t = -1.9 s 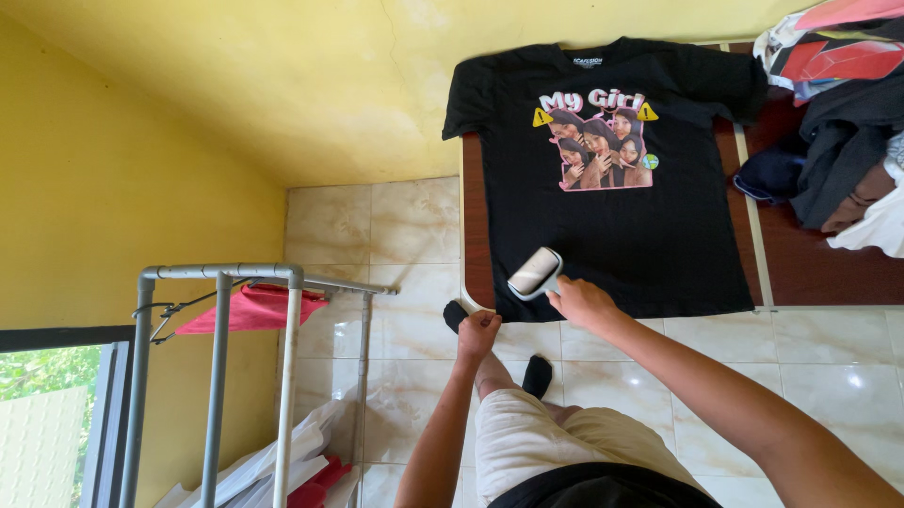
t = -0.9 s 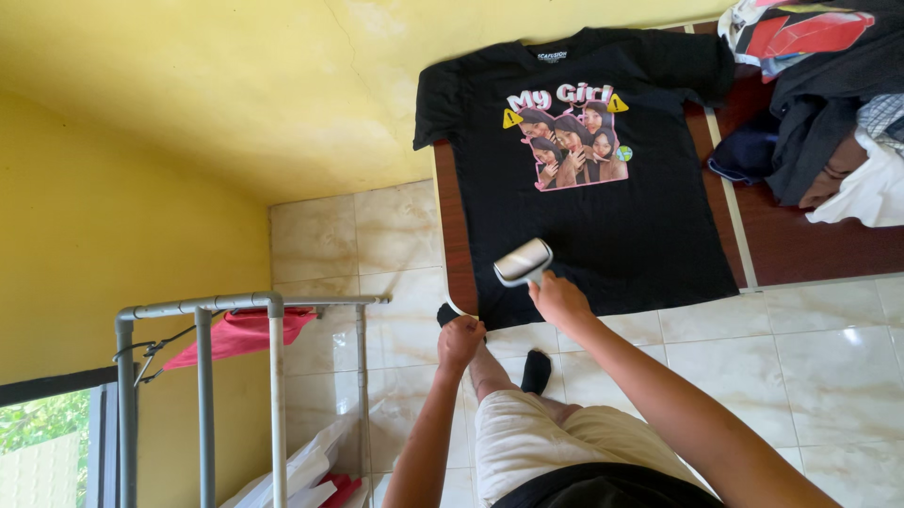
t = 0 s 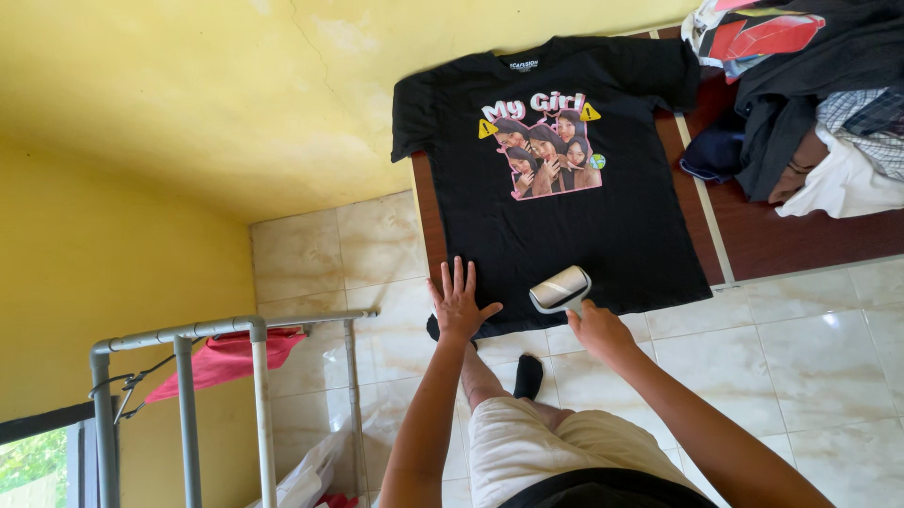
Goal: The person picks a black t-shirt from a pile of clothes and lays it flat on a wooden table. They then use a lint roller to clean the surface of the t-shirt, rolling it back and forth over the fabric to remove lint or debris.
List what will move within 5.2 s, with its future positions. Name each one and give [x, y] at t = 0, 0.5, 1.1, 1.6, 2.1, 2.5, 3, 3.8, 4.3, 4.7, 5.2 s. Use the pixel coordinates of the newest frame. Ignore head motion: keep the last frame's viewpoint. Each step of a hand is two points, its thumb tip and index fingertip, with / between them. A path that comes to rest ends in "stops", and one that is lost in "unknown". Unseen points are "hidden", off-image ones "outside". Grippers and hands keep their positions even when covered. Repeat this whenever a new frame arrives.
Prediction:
lint roller: [561, 289] [502, 199] [540, 270] [499, 220] [585, 289] [498, 271] [493, 270] [453, 285] [548, 291] [524, 290] [517, 293]
left hand: [504, 307]/[469, 262] [502, 308]/[467, 263] [506, 315]/[458, 265] [503, 320]/[457, 264] [479, 321]/[436, 270] [462, 329]/[402, 304] [463, 330]/[409, 312] [423, 336]/[407, 324] [466, 337]/[466, 309] [452, 344]/[456, 307] [446, 351]/[457, 312]
right hand: [569, 311]/[587, 321] [508, 210]/[519, 224] [552, 290]/[571, 297] [509, 231]/[524, 242] [609, 306]/[624, 298] [524, 282]/[534, 272] [519, 282]/[530, 273] [480, 295]/[494, 283] [575, 301]/[589, 288] [551, 302]/[567, 290] [540, 308]/[553, 298]

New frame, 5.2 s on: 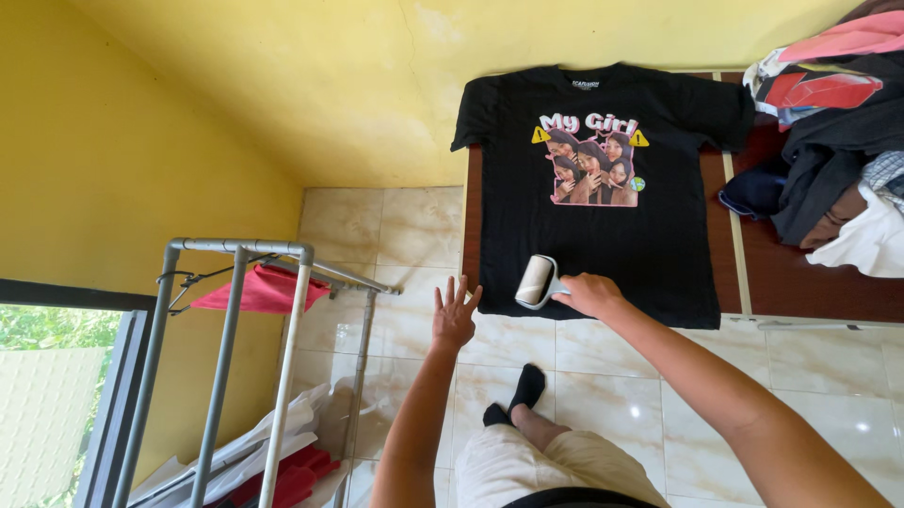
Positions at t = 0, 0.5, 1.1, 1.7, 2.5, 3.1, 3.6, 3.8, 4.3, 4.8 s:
lint roller: [537, 281] [522, 274] [587, 301] [763, 295] [631, 156] [515, 150] [520, 146] [532, 136] [483, 119] [537, 134]
black "My Girl" t-shirt: [596, 193] [596, 193] [596, 193] [586, 203] [602, 216] [610, 211] stops
left hand: [461, 320]/[478, 287] [467, 325]/[482, 293] [481, 307]/[474, 299] [665, 192]/[642, 161] [649, 215]/[622, 185] [523, 216]/[507, 191] [527, 221]/[507, 197] [516, 192]/[497, 161] [509, 187]/[490, 160] [511, 186]/[492, 159]
right hand: [555, 298]/[569, 293] [536, 294]/[552, 290] [611, 318]/[616, 316] [788, 322]/[780, 330] [659, 172]/[653, 176] [525, 158]/[540, 166] [529, 152]/[547, 159] [545, 140]/[565, 148] [498, 123]/[516, 125] [550, 136]/[569, 138]

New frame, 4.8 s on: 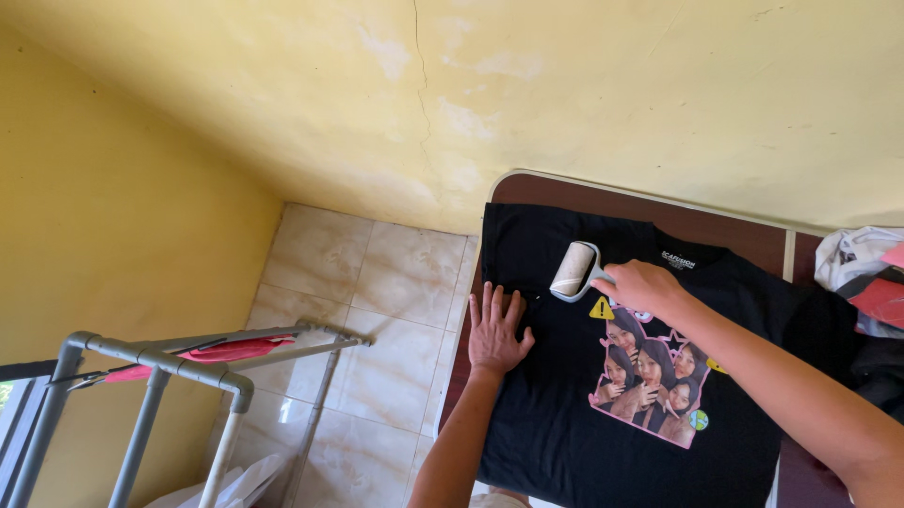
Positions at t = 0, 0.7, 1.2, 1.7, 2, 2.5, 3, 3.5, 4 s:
lint roller: [575, 271] [504, 225] [589, 258] [589, 274] [585, 268] [550, 237] [551, 288] [527, 267] [511, 234]
left hand: [531, 330]/[515, 290] [529, 330]/[514, 289] [532, 331]/[517, 291] [534, 331]/[517, 290] [532, 330]/[515, 289] [533, 330]/[497, 284] [535, 331]/[491, 281] [537, 334]/[482, 286] [534, 330]/[498, 284]
right hand: [591, 282]/[613, 285] [519, 241]/[533, 256] [594, 277]/[605, 295] [593, 292]/[607, 309] [589, 286]/[607, 304] [559, 254]/[577, 270] [570, 306]/[589, 313] [541, 283]/[560, 288] [521, 250]/[541, 262]

